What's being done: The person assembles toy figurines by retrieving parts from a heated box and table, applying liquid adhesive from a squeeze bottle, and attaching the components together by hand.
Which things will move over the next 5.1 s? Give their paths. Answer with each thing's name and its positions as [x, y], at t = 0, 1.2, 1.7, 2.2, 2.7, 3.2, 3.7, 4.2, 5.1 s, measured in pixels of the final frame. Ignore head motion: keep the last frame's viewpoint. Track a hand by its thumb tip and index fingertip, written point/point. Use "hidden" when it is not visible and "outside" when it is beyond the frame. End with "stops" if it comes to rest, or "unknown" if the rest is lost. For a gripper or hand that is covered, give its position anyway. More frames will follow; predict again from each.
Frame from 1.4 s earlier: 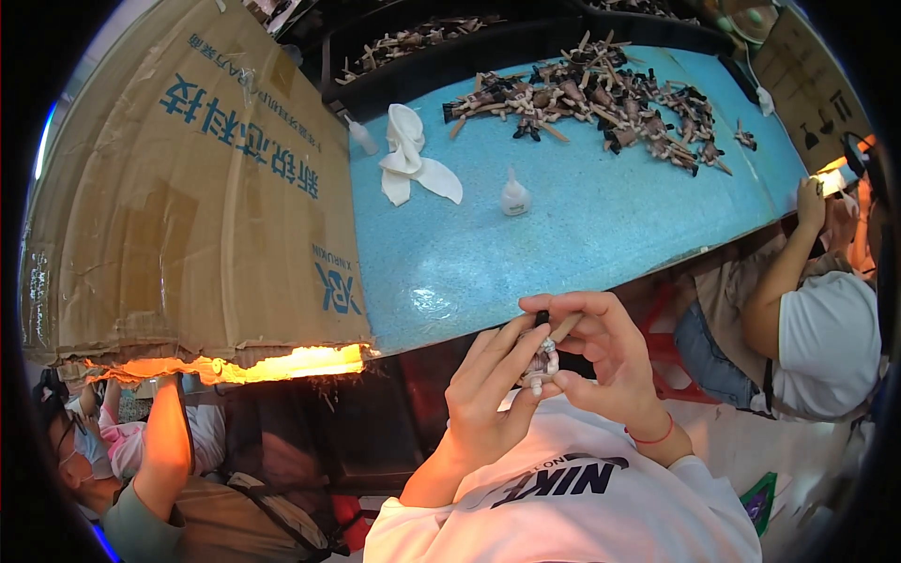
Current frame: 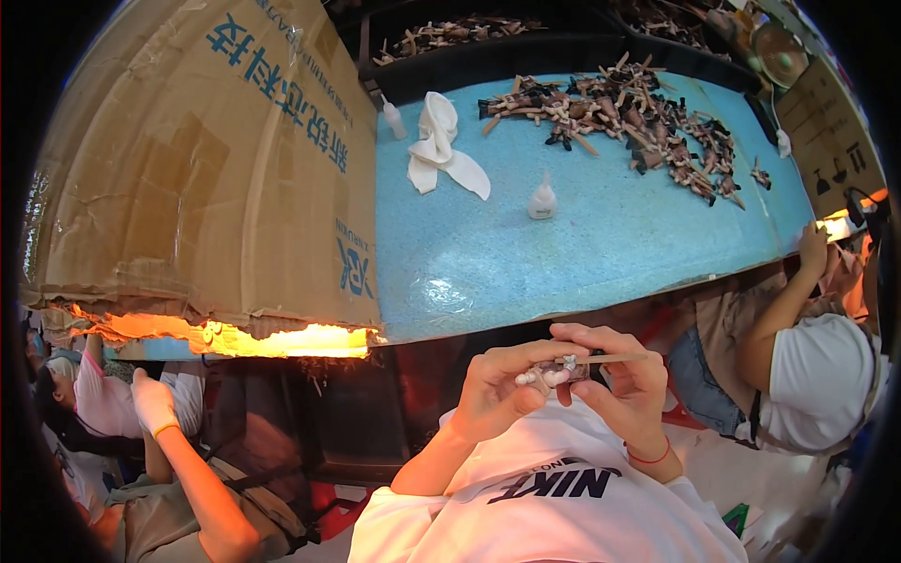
toy figurine with tan sword: [556, 372] [570, 345] [571, 352] [564, 345] [553, 349] [525, 289] outside hidden hidden
left hand: [536, 407]/[571, 353] [515, 326]/[577, 339] [523, 328]/[577, 339] [515, 327]/[573, 336] [541, 375]/[565, 322] [504, 308]/[529, 275] [429, 7]/[463, 7] [503, 322]/[511, 306] [274, 245]/[271, 254]
right hand: [568, 391]/[576, 334] [569, 370]/[599, 333] [565, 382]/[598, 343] [565, 372]/[592, 337] [570, 352]/[581, 308] [566, 348]/[577, 297] [567, 360]/[568, 327] [570, 353]/[564, 328] [512, 385]/[497, 364]

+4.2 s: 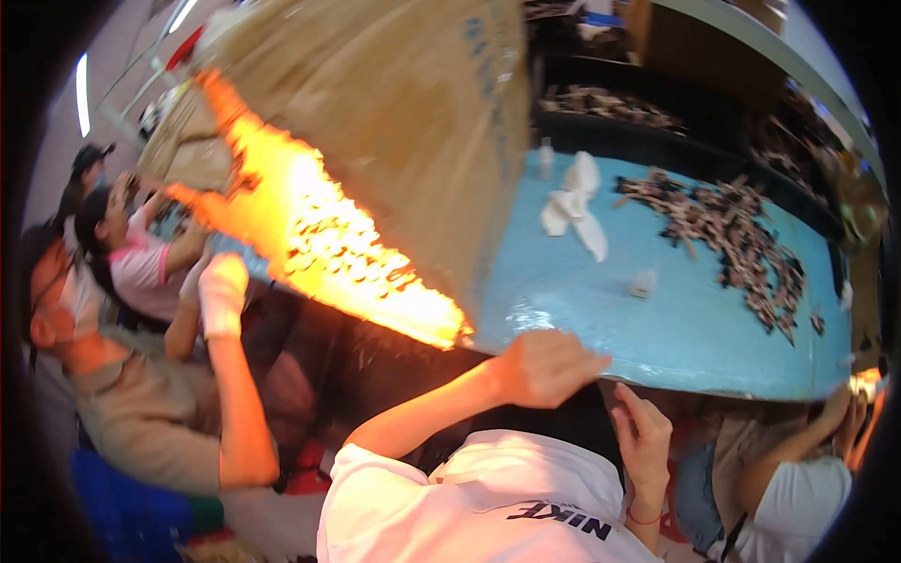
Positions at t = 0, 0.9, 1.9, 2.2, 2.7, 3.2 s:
toy figurine with tan sword: [676, 229] [676, 229] [676, 229] [676, 229] [676, 229] [677, 254]
small round beige toy part: hidden hidden hidden [467, 364] [584, 311] [592, 312]
left hand: [583, 365]/[596, 354] [394, 221]/[388, 227] [354, 221]/[350, 220] [450, 360]/[457, 353] [566, 310]/[574, 300] [586, 370]/[602, 363]
right hand: [616, 414]/[621, 391] [559, 424]/[555, 401] [550, 434]/[547, 412] [553, 432]/[552, 409] [689, 294]/[690, 286] [688, 280]/[697, 281]

